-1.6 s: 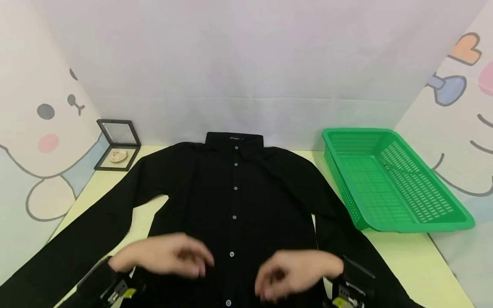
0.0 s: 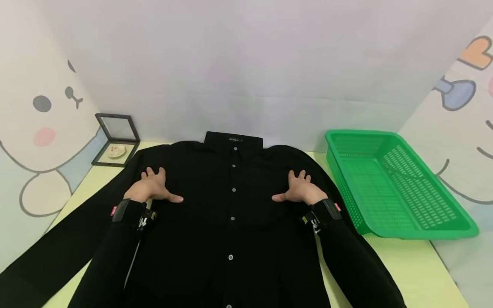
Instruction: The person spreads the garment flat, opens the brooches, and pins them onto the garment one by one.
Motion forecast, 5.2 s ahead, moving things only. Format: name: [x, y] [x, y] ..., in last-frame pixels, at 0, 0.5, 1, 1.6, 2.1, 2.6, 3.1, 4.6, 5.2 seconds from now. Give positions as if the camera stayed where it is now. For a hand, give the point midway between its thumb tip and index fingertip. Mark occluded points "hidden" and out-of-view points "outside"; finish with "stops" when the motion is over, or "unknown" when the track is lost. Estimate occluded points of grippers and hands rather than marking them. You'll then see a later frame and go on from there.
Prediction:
left hand: [176, 183] [177, 181] [176, 181] [178, 171] [213, 141] [170, 150] [153, 150] [205, 141] [201, 188]

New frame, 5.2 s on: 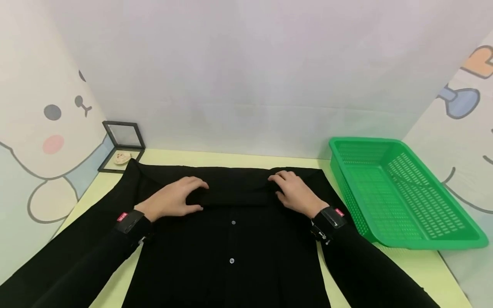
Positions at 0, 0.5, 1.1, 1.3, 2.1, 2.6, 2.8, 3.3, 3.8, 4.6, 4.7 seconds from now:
left hand: [206, 194] [158, 183] [180, 187] [194, 192] [209, 197] [210, 203] [210, 186] [212, 171] [209, 173] [208, 178] [203, 172]
right hand: [277, 186] [312, 191] [308, 182] [295, 189] [263, 196] [265, 203] [264, 187] [264, 176] [265, 177] [296, 180] [302, 182]

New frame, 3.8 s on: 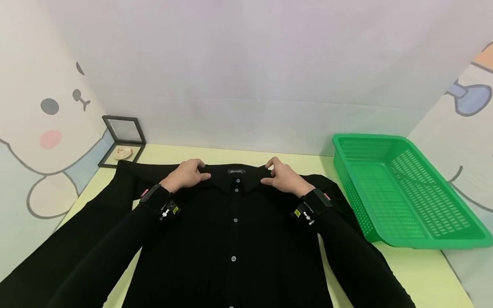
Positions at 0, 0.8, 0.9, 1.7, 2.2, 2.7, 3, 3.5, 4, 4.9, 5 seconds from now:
left hand: [210, 170] [209, 174] [204, 169] [169, 172] [169, 173] [173, 177] [174, 178] [172, 177] [169, 174] [174, 172] [182, 172]
right hand: [267, 174] [299, 177] [304, 179] [308, 179] unknown

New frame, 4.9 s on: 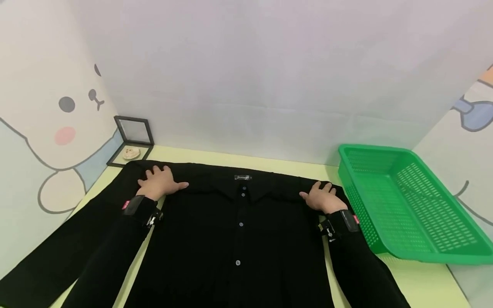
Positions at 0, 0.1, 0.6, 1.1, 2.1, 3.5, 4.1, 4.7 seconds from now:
black button-up shirt: [240, 237] [240, 237] [239, 236] [240, 236] [239, 236] [242, 231] [242, 229] [243, 226]
left hand: [181, 174] [189, 174] [218, 185] [219, 178] [213, 187] [201, 194] [219, 181] [224, 154]
right hand: [312, 188] [312, 187] [278, 187] [279, 188] [279, 192] [295, 194] [281, 188] [282, 163]

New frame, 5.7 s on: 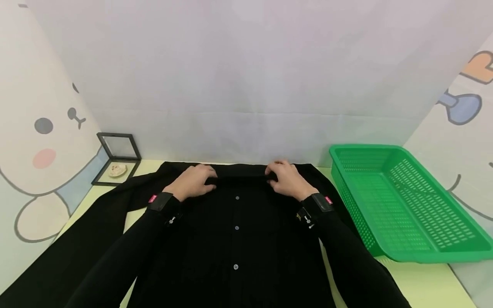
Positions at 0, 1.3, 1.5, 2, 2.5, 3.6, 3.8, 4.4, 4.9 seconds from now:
left hand: [220, 181] [209, 192] [182, 197] [139, 205] [143, 206] [200, 207] [207, 205] unknown
right hand: [270, 177] [321, 194] [325, 202] [325, 188] [313, 186] [278, 204] [276, 207] [325, 237] [319, 236]

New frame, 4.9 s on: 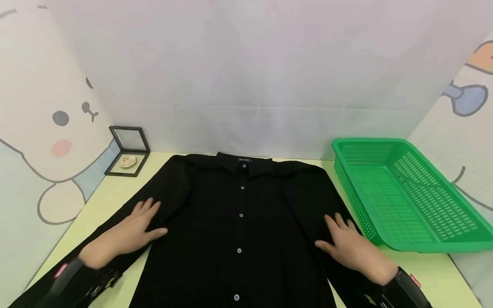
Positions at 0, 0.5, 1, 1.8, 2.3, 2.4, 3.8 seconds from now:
left hand: [167, 215] [207, 196] [196, 181] [201, 183] [183, 172] [178, 170] [206, 186]
right hand: [320, 228] [280, 196] [281, 191] [280, 192] [273, 192] [260, 190] [285, 194]

